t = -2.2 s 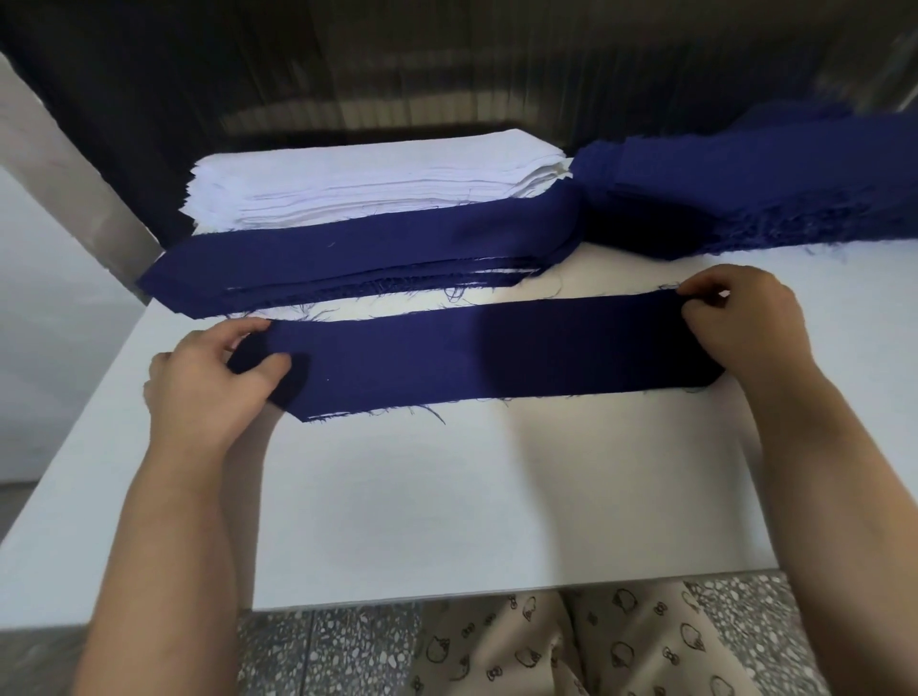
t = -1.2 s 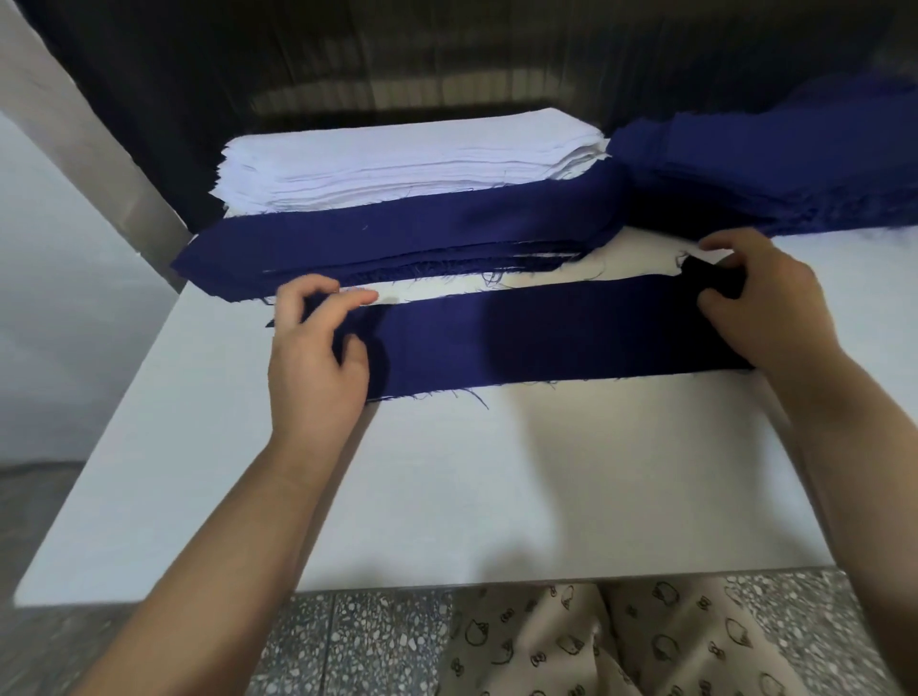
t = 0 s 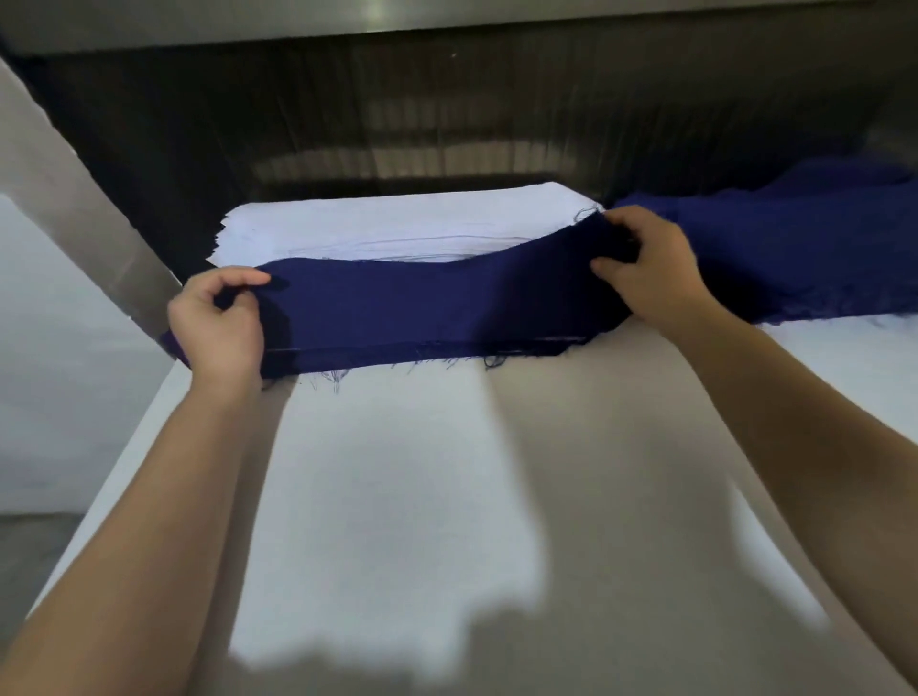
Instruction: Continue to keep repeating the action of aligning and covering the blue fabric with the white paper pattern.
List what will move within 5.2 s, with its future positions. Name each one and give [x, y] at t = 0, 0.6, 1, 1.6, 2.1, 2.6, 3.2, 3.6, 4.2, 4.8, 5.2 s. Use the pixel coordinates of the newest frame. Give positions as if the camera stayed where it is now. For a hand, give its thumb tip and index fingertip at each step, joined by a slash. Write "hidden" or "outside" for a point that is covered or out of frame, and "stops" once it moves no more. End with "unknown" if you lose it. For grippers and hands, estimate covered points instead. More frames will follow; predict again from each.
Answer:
layered blue fabric strip: [427, 303] [427, 306] [406, 310] stops
blue fabric strip: [803, 232] [803, 232] [803, 232] [888, 222] [908, 221] [911, 217] outside outside [852, 242] [632, 411] [615, 418]
left hand: [241, 306]/[265, 275] [278, 315]/[294, 291] [436, 298]/[457, 286] [716, 263]/[693, 204] [713, 282]/[697, 205] [714, 285]/[700, 240] [832, 230]/[803, 209] [752, 232]/[737, 207] [580, 307]/[576, 274] [444, 450]/[431, 446] [434, 454]/[398, 425]
right hand: [596, 258]/[593, 214] [603, 288]/[584, 251] [701, 273]/[722, 222] [735, 265]/[732, 252] [747, 254]/[742, 238] [745, 247]/[748, 243] [775, 242]/[757, 234] [781, 271]/[783, 224] [763, 290]/[755, 283] [592, 454]/[603, 453] [633, 388]/[609, 367]

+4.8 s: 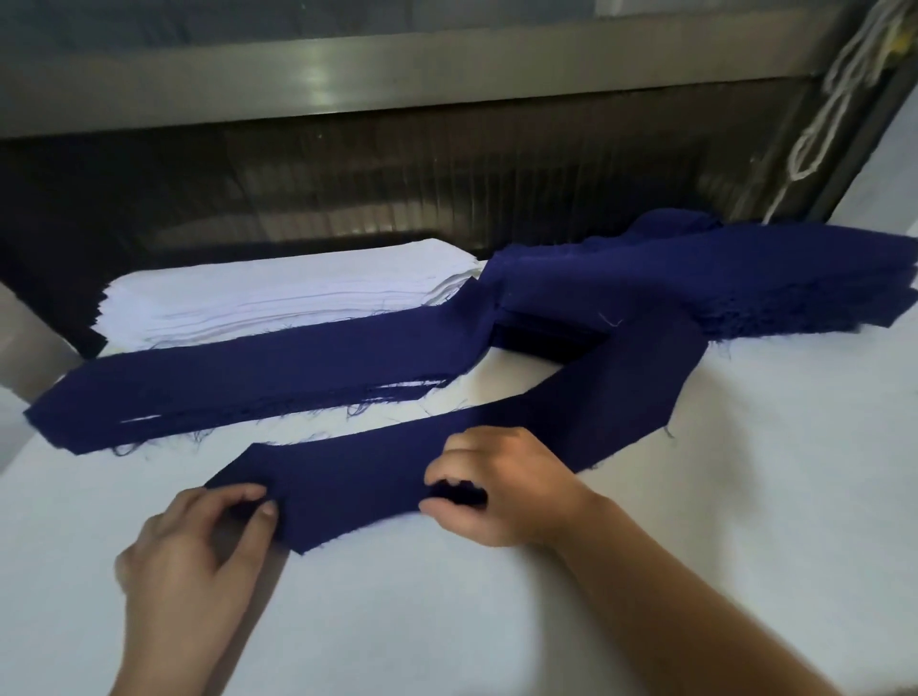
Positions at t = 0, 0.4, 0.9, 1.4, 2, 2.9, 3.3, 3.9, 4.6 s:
blue fabric strip: [480, 448] [473, 456] [431, 472] [408, 487] stops
white paper pattern: [291, 274] [291, 274] [291, 274] [291, 274] [301, 271] [310, 321] [343, 398] [378, 457] [378, 456]
left hand: [270, 504]/[276, 501] [272, 508]/[252, 482] [236, 505]/[243, 496] [196, 365]/[192, 363] [242, 293]/[222, 295] [167, 324]/[179, 315] [182, 408]/[198, 394] [156, 489]/[198, 452] [150, 475]/[189, 452]
right hand: [426, 494]/[442, 492] [473, 426]/[457, 408] [428, 453]/[410, 453] [406, 312]/[391, 290] [398, 283]/[410, 255] [424, 276]/[413, 266] [496, 366]/[476, 364] [564, 383]/[543, 402] [582, 414]/[553, 408]

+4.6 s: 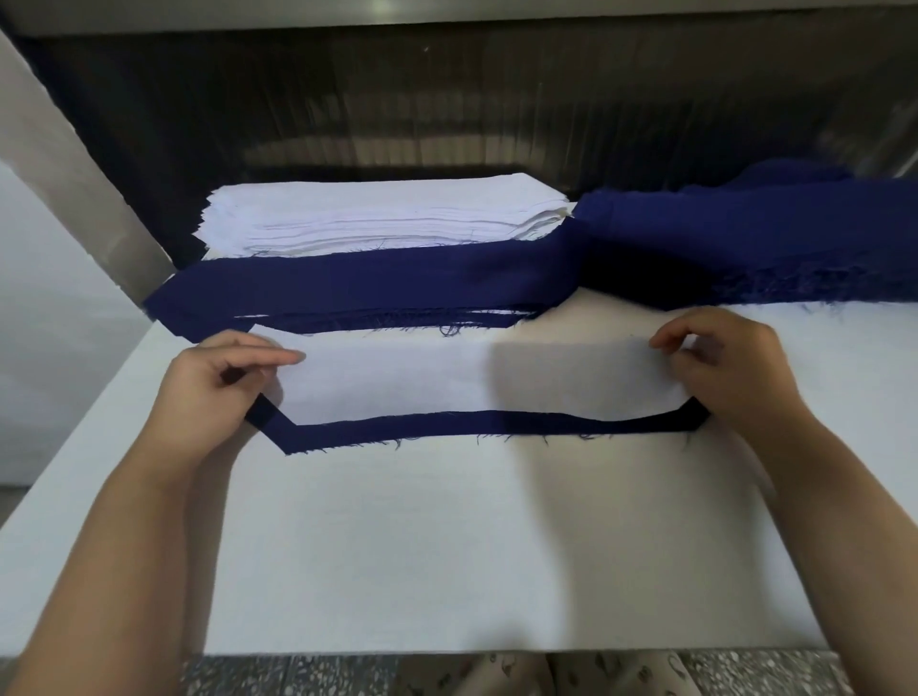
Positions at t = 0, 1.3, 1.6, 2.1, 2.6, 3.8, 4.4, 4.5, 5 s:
white paper pattern: [473, 372] [475, 373] [477, 373] [475, 372] [475, 372] [476, 378] [486, 392] stops
left hand: [262, 365]/[300, 347] [265, 373]/[299, 369] [266, 381]/[300, 374] [270, 381]/[304, 373] [272, 380]/[303, 372] [273, 373]/[297, 366] [291, 271]/[289, 253] [290, 244]/[283, 230] [316, 201]/[299, 188]
right hand: [679, 355]/[653, 345] [691, 355]/[655, 346] [685, 348]/[655, 327] [677, 345]/[657, 332] [681, 341]/[662, 316] [645, 358]/[636, 345] [540, 255]/[532, 224] [521, 233]/[514, 201] [489, 206]/[496, 193]

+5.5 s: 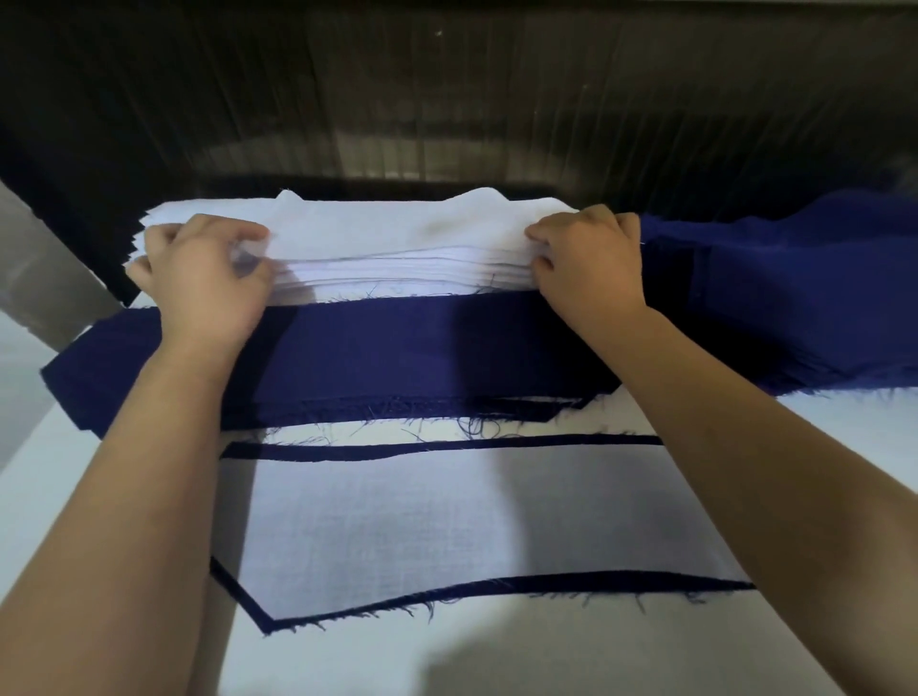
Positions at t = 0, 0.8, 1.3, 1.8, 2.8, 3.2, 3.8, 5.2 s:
white paper pattern: [390, 228] [457, 347] [506, 450] [528, 497] [527, 517] stops
left hand: [257, 255]/[258, 232] [246, 339]/[282, 303] [251, 449]/[288, 410] [274, 517]/[304, 515] [291, 497]/[307, 489] [292, 500]/[303, 470] [263, 503]/[298, 488] [258, 502]/[309, 477]
right hand: [551, 241]/[534, 231] [669, 313]/[663, 316] [768, 444]/[769, 465] [796, 464]/[778, 498] [794, 491]/[768, 477] [789, 468]/[780, 449] [790, 488]/[767, 464] [809, 480]/[776, 465]

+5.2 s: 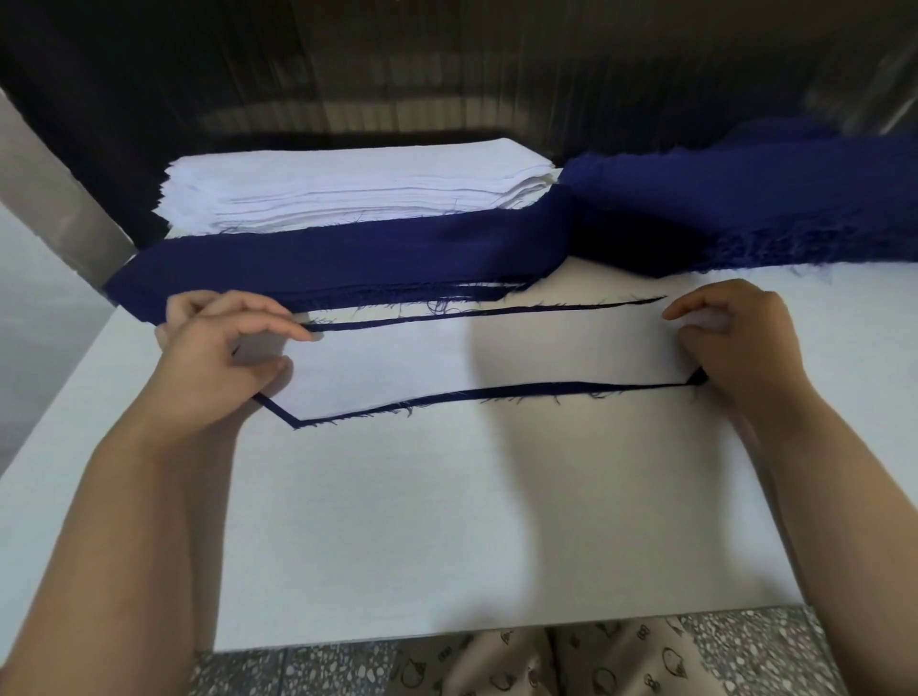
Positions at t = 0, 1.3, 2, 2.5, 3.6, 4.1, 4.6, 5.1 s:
white paper pattern: [473, 352] [493, 356] [493, 356] [493, 356] [493, 356] [493, 356] [493, 356] hidden
blue fabric strip: [760, 182] [798, 171] [790, 155] [742, 183] [539, 256] [479, 319] [486, 342] [476, 353]
left hand: [281, 361]/[317, 325] [471, 273]/[485, 267] [466, 239]/[455, 176] [480, 268]/[501, 259] [291, 293]/[308, 266] [274, 313]/[272, 282] [246, 328]/[268, 300] [241, 333]/[252, 302]
right hand: [691, 326]/[665, 314] [656, 173]/[661, 176] [581, 149]/[589, 161] [509, 266]/[532, 267] [698, 257]/[676, 236] [661, 309]/[642, 288] [704, 290]/[667, 286] [700, 318]/[661, 305]

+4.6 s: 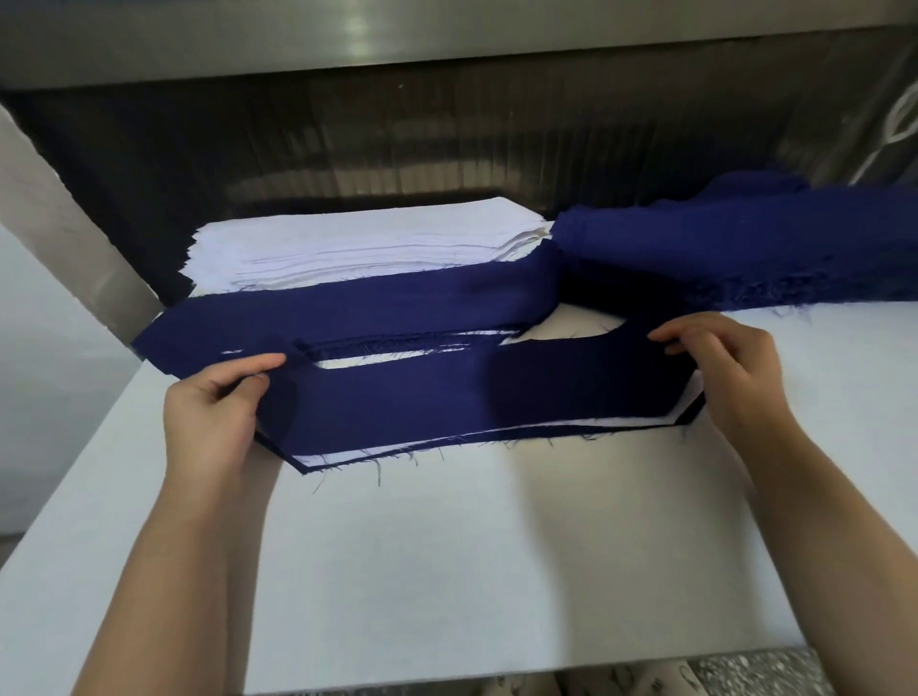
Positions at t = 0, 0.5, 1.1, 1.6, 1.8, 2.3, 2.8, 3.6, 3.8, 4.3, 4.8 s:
blue fabric strip: [480, 389] [473, 399] [480, 400] [480, 402] [481, 400] [482, 402] [483, 384] [367, 297] [369, 304] [360, 299] [350, 302]
left hand: [260, 379]/[281, 354] [256, 384]/[266, 356] [269, 398]/[287, 369] [286, 409]/[282, 370] [284, 409]/[263, 363] [276, 392]/[279, 325] [292, 378]/[304, 365] [261, 304]/[230, 286] [261, 306]/[244, 300] [337, 301]/[339, 298] [495, 299]/[508, 289]
right hand: [685, 335]/[649, 333] [685, 361]/[645, 350] [707, 363]/[665, 349] [688, 365]/[657, 359] [675, 363]/[686, 335] [675, 364]/[675, 286] [703, 348]/[668, 281] [539, 276]/[514, 271] [533, 282]/[514, 274] [568, 275]/[549, 253] [615, 226]/[613, 229]

